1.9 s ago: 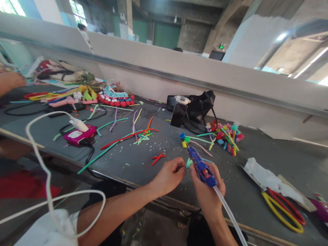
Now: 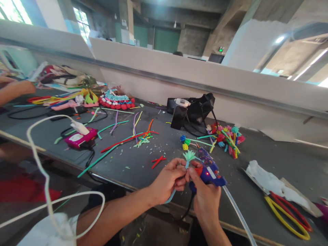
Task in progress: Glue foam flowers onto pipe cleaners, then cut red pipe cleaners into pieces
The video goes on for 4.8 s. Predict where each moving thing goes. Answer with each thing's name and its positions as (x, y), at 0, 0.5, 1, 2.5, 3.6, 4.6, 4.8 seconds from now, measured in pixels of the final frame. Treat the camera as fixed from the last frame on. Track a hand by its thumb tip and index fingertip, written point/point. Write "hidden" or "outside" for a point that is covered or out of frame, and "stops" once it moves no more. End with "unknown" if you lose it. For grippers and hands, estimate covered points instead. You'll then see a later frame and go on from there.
blue hot glue gun: (210, 171) (210, 171) (220, 173) (205, 178) (205, 178) (219, 178) (222, 179)
mint green flower on blue pipe cleaner stem: (189, 157) (192, 158) (174, 143) (174, 146) (180, 150) (177, 148) (177, 148)
left hand: (191, 171)/(186, 166) (194, 171)/(188, 169) (178, 156)/(175, 155) (180, 159)/(174, 161) (186, 164)/(181, 168) (183, 161)/(178, 164) (185, 161)/(179, 166)
right hand: (190, 168)/(194, 167) (191, 166)/(194, 168) (203, 167)/(206, 169) (189, 176)/(192, 178) (191, 178)/(197, 178) (198, 172)/(205, 176) (200, 171)/(205, 174)

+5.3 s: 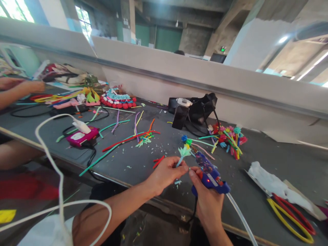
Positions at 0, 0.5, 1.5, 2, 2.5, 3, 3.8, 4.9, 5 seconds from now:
blue hot glue gun: (211, 176) (213, 176) (210, 172) (209, 172) (207, 171) (206, 172) (218, 175) (216, 177) (216, 178)
mint green flower on blue pipe cleaner stem: (184, 152) (185, 154) (185, 154) (188, 155) (189, 158) (188, 154) (190, 157) (194, 165) (194, 165)
left hand: (193, 167)/(186, 172) (195, 170)/(186, 174) (194, 170)/(194, 168) (195, 172)/(194, 172) (195, 172)/(194, 174) (193, 174)/(190, 174) (191, 178)/(188, 178) (191, 173)/(192, 181) (191, 173)/(192, 183)
right hand: (191, 171)/(195, 170) (193, 171)/(197, 172) (195, 171)/(198, 171) (195, 172)/(198, 171) (194, 172)/(196, 172) (196, 171)/(196, 171) (197, 171)/(201, 170) (198, 169)/(203, 172) (197, 169)/(202, 173)

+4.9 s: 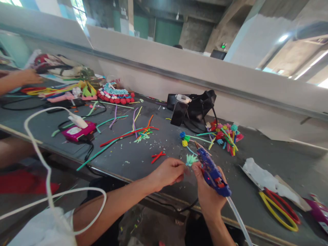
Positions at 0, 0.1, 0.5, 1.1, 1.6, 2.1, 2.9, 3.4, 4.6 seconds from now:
blue hot glue gun: (212, 172) (213, 173) (207, 175) (206, 173) (208, 174) (207, 173) (207, 171) (214, 174) (219, 177)
mint green flower on blue pipe cleaner stem: (191, 161) (191, 161) (190, 162) (189, 161) (190, 161) (190, 161) (190, 162) (186, 159) (167, 131)
left hand: (188, 168)/(189, 176) (188, 168)/(189, 177) (188, 170)/(184, 180) (187, 168)/(188, 177) (187, 168)/(189, 177) (187, 169)/(188, 179) (186, 171)/(188, 179) (187, 168)/(188, 173) (165, 138)/(166, 144)
right hand: (195, 164)/(200, 167) (195, 164)/(199, 168) (193, 166)/(198, 171) (193, 165)/(199, 170) (194, 165)/(199, 168) (194, 164)/(200, 168) (195, 165)/(201, 168) (198, 165)/(204, 168) (206, 175)/(201, 175)

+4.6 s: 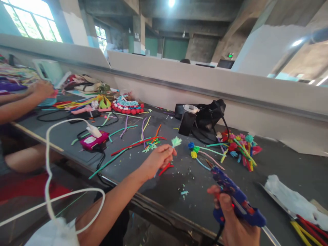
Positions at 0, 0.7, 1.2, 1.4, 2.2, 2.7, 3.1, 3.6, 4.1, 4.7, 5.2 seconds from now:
blue hot glue gun: (236, 197) (235, 195) (224, 185) (221, 186) (217, 189) (216, 188) (218, 189) (224, 190) (223, 186) (227, 188) (233, 191)
mint green flower on blue pipe cleaner stem: (176, 142) (156, 142) (179, 147) (189, 152) (189, 153) (190, 154) (190, 153) (186, 154) (192, 157) (186, 157) (184, 150)
small mint green petal piece: hidden hidden hidden hidden hidden hidden hidden (194, 173) (202, 179) (198, 181) (202, 180)
left hand: (174, 149)/(174, 155) (152, 148)/(152, 150) (185, 162)/(178, 163) (196, 170)/(188, 171) (197, 169)/(189, 173) (198, 171)/(192, 174) (196, 170)/(189, 173) (197, 170)/(190, 172) (203, 176)/(198, 178) (199, 178)/(192, 180) (194, 165)/(189, 168)
right hand: (220, 193)/(214, 193) (219, 191)/(213, 190) (201, 180)/(204, 180) (203, 182)/(202, 180) (203, 186)/(208, 199) (202, 185)/(205, 193) (202, 185)/(206, 191) (198, 183)/(204, 182) (201, 181)/(204, 180) (201, 185)/(203, 185) (208, 183)/(210, 187)

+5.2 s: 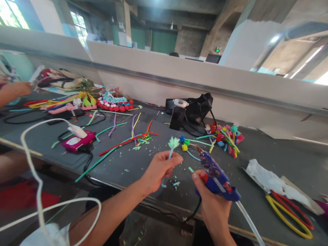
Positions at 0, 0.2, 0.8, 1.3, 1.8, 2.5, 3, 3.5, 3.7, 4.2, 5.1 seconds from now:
blue hot glue gun: (218, 178) (212, 177) (215, 180) (210, 178) (207, 177) (205, 176) (205, 176) (213, 179) (218, 179) (217, 177) (212, 177)
mint green flower on blue pipe cleaner stem: (173, 143) (178, 149) (192, 165) (191, 165) (191, 166) (190, 167) (190, 167) (189, 160) (189, 160) (190, 159) (192, 164)
left hand: (183, 157)/(179, 160) (192, 168)/(184, 171) (190, 169)/(189, 179) (188, 171)/(190, 179) (187, 173)/(188, 182) (187, 175)/(183, 184) (186, 174)/(182, 184) (189, 166)/(189, 175) (188, 167)/(188, 175) (191, 167)/(191, 176) (191, 170)/(191, 179)
right hand: (196, 173)/(199, 176) (192, 173)/(195, 175) (198, 171)/(203, 176) (197, 172)/(200, 175) (196, 173)/(200, 175) (194, 173)/(198, 176) (195, 172)/(199, 174) (198, 170)/(205, 173) (200, 170)/(207, 176) (200, 170)/(206, 176) (195, 170)/(202, 172)

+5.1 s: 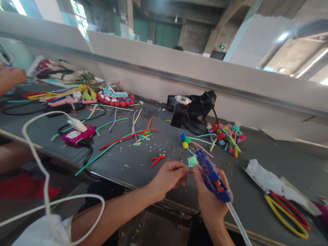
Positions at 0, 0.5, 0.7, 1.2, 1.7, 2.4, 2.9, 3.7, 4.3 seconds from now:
blue hot glue gun: (213, 176) (211, 177) (212, 177) (213, 176) (212, 176) (212, 177) (220, 180) (226, 181) (212, 173)
mint green flower on blue pipe cleaner stem: (193, 162) (191, 161) (191, 161) (192, 162) (192, 162) (191, 161) (181, 152) (144, 138) (156, 134)
left hand: (192, 168)/(192, 177) (190, 166)/(191, 173) (189, 166)/(191, 173) (190, 169)/(189, 178) (190, 170)/(189, 179) (188, 167)/(186, 176) (180, 159)/(178, 165) (140, 145)/(139, 146) (162, 144)/(155, 148)
right hand: (196, 168)/(203, 171) (196, 169)/(203, 172) (195, 169)/(202, 171) (196, 168)/(203, 172) (197, 169)/(204, 173) (198, 169)/(205, 172) (202, 168)/(210, 176) (206, 172)/(213, 180) (194, 170)/(199, 169)

